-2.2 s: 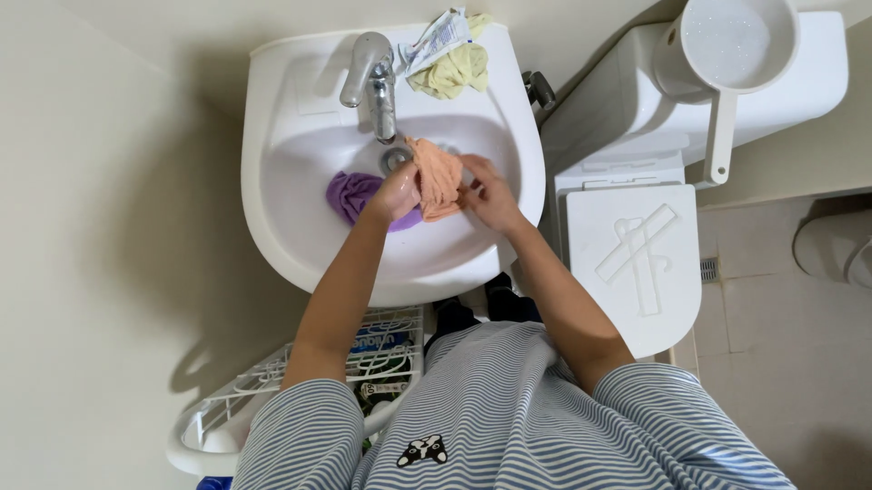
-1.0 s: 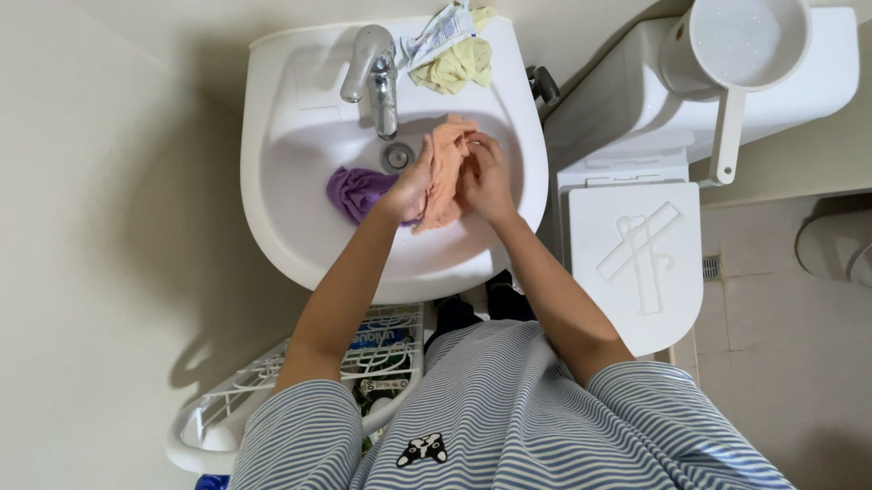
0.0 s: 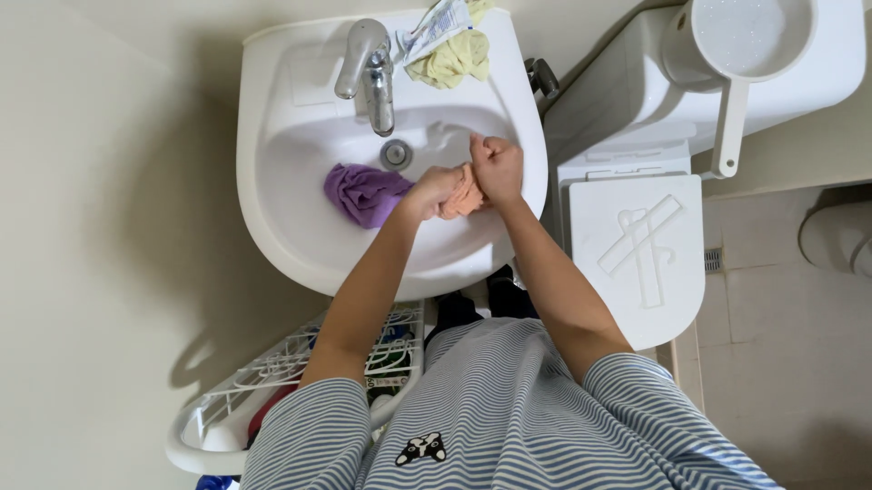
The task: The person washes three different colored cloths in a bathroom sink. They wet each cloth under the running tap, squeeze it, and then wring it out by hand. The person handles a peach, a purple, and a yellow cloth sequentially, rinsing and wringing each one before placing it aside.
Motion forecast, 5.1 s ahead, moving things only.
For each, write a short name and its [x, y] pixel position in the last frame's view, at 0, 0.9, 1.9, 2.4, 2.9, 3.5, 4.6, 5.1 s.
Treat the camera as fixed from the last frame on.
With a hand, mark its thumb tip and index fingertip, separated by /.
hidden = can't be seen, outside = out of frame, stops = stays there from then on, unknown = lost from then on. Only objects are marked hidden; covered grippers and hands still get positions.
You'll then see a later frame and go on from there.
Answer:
peach cloth: [463, 193] [466, 183] [451, 198] [449, 171] [346, 163] [305, 50] [298, 90] [298, 90]
purple cloth: [365, 193] [365, 193] [365, 193] [365, 193] [365, 193] [348, 172] [420, 177] [411, 179]
chrome faucet lever: [357, 56] [357, 56] [357, 56] [357, 56] [357, 56] [357, 56] [387, 32] [389, 32]
left hand: [464, 166]/[467, 180] [455, 143]/[460, 153] [460, 159]/[469, 175] [447, 147]/[448, 147] [375, 133]/[374, 137] [348, 84]/[316, 69] [419, 131]/[416, 137] [424, 131]/[420, 121]
right hand: [474, 139]/[483, 162] [470, 146]/[455, 152] [453, 157]/[464, 164] [480, 136]/[483, 141] [436, 170]/[435, 162] [434, 199]/[427, 171] [429, 113]/[391, 74] [427, 105]/[383, 65]

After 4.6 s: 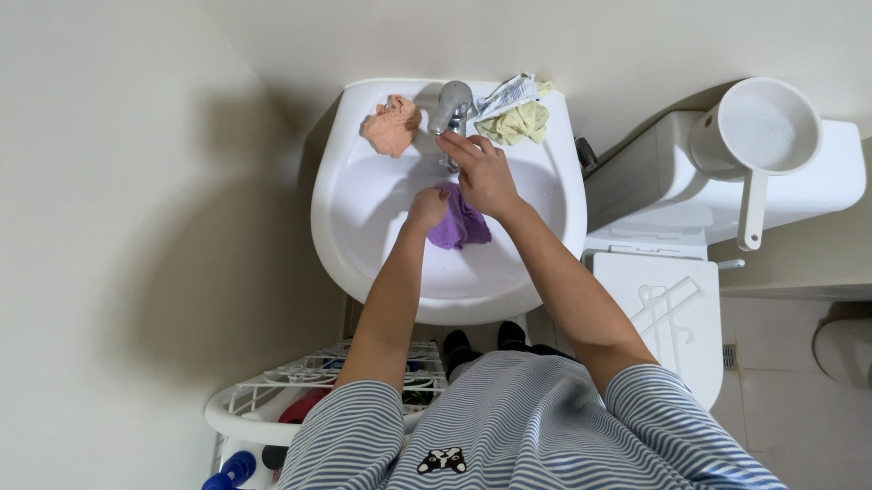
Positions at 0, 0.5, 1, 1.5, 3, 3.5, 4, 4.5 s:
purple cloth: [459, 220] [457, 219] [449, 206] [447, 224] [509, 247] [508, 247] [498, 247] [471, 250]
white plastic water dipper: [766, 129] [766, 129] [766, 129] [766, 129] [766, 129] [739, 166] [733, 172] [623, 169]
chrome faucet lever: [448, 106] [446, 107] [445, 109] [438, 115] [407, 118] stops
left hand: [449, 191]/[446, 197] [455, 191]/[452, 182] [449, 188]/[447, 186] [456, 197]/[442, 187] [473, 210]/[469, 222] [477, 233]/[471, 235] [473, 251]/[463, 237] [444, 211]/[445, 208]
right hand: [467, 174]/[441, 138] [467, 167]/[436, 131] [480, 194]/[476, 169] [457, 188]/[430, 134] [492, 218]/[494, 208] [689, 224]/[718, 226] [665, 222]/[665, 231] [584, 244]/[592, 246]

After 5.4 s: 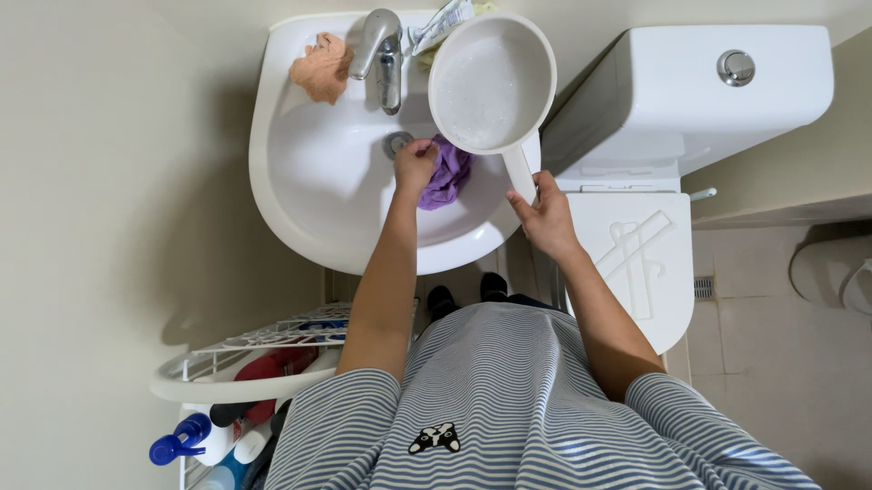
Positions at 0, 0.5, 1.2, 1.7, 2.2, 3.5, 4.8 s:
purple cloth: [444, 174] [446, 178] [445, 170] [449, 167] [455, 164] [469, 168] [466, 172]
white plastic water dipper: [492, 86] [491, 89] [511, 82] [683, 56] [739, 38] stops
left hand: [437, 147]/[436, 144] [439, 152]/[442, 145] [452, 173]/[450, 144] [455, 173]/[449, 150] [448, 163]/[440, 154] [442, 132]/[455, 145] [472, 166]/[470, 153]
right hand: [509, 192]/[521, 187] [509, 195]/[521, 188] [522, 188]/[531, 193] [629, 144]/[631, 153] [683, 112]/[676, 124] [477, 130]/[474, 145] [487, 120]/[486, 124]

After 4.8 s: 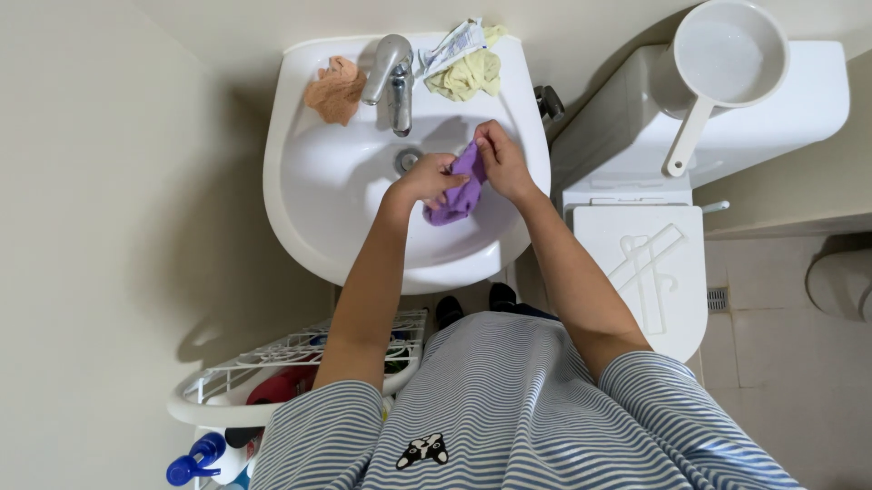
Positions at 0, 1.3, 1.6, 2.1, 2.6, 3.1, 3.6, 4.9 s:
purple cloth: [461, 188] [456, 213] [453, 186] [466, 175] [453, 180] [462, 168] [468, 177] [442, 210]
left hand: [466, 182]/[464, 169] [470, 153]/[477, 166] [461, 140]/[457, 144] [436, 158]/[449, 167] [455, 144]/[463, 155] [442, 139]/[454, 153] [463, 137]/[453, 152] [443, 181]/[445, 191]
right hand: [479, 138]/[478, 142] [464, 130]/[469, 155] [479, 175]/[481, 155] [485, 150]/[477, 156] [455, 145]/[470, 167] [492, 132]/[475, 138] [482, 136]/[463, 159] [457, 178]/[471, 175]

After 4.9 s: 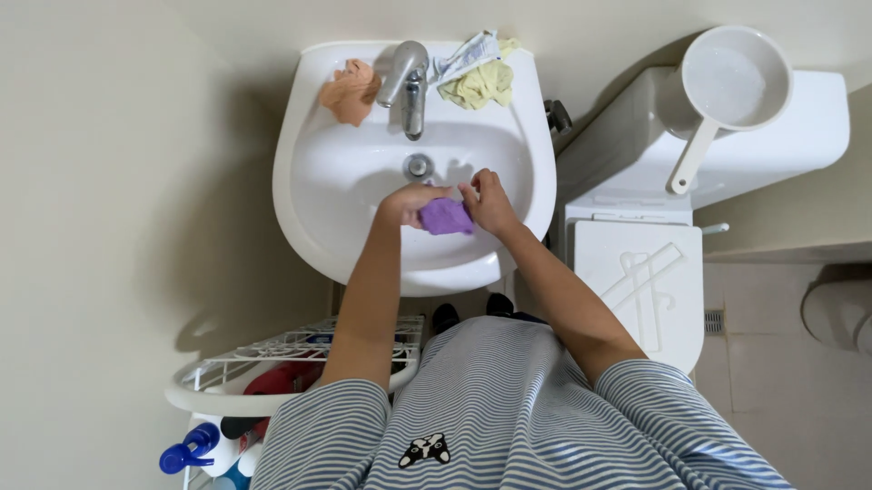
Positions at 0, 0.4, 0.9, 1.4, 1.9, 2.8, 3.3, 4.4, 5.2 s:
purple cloth: [444, 215] [370, 161] [356, 49] [359, 58] stops
pale yellow cloth: [480, 84] [480, 84] [480, 84] [480, 84] [480, 84] [551, 112] [506, 194] [442, 196] [437, 191]
white and blue detergent sachet: [466, 57] [466, 57] [466, 57] [466, 57] [488, 54] [491, 62] [503, 74] [456, 68] [456, 68]
chrome faucet lever: [401, 71] [401, 71] [401, 71] [401, 71] [401, 71] [401, 71] [401, 71] [399, 62] [422, 81]
left hand: [446, 187]/[447, 198] [381, 134]/[357, 137] [386, 72]/[377, 64] [428, 68]/[418, 49] [487, 120]/[490, 94] [501, 107]/[482, 81] [501, 116]/[495, 96] [417, 97]/[413, 114] [422, 169]/[424, 165]
right hand: [460, 184]/[474, 182] [443, 202]/[451, 204] [449, 192]/[451, 194] [514, 111]/[514, 98] [510, 135]/[507, 112] [559, 145]/[541, 121] [520, 167]/[508, 164] [435, 173]/[440, 163] [439, 182]/[439, 160]

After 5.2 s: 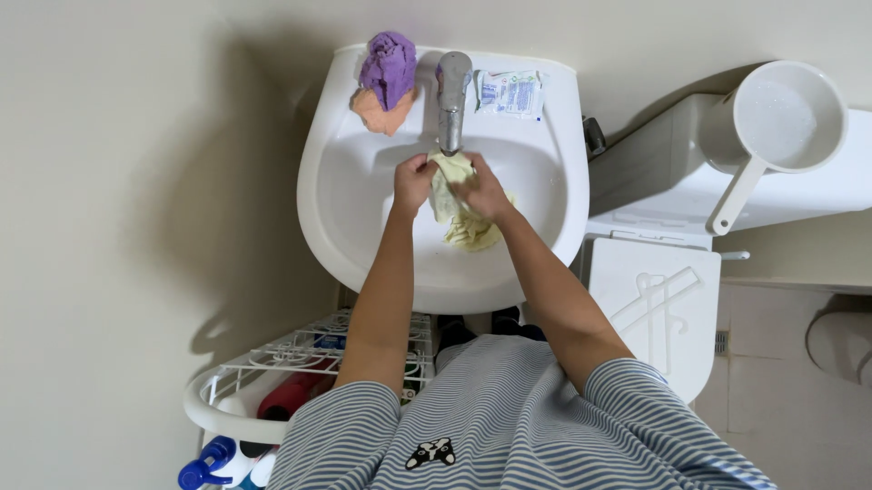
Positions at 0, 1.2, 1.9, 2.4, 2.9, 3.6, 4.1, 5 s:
pale yellow cloth: [461, 201] [444, 219] [447, 197] [446, 203] [466, 235] [454, 215] [475, 203] [462, 229]
left hand: [438, 165]/[440, 160] [438, 186]/[457, 190] [416, 164]/[436, 160] [418, 166]/[442, 167] [469, 193]/[478, 200] [425, 188]/[426, 198] [466, 175]/[462, 177] [463, 183]/[467, 191]
right hand: [454, 181]/[457, 158] [448, 190]/[451, 199] [486, 200]/[485, 204] [467, 212]/[470, 205] [465, 185]/[470, 199] [496, 182]/[491, 194] [501, 182]/[501, 191] [468, 184]/[472, 184]

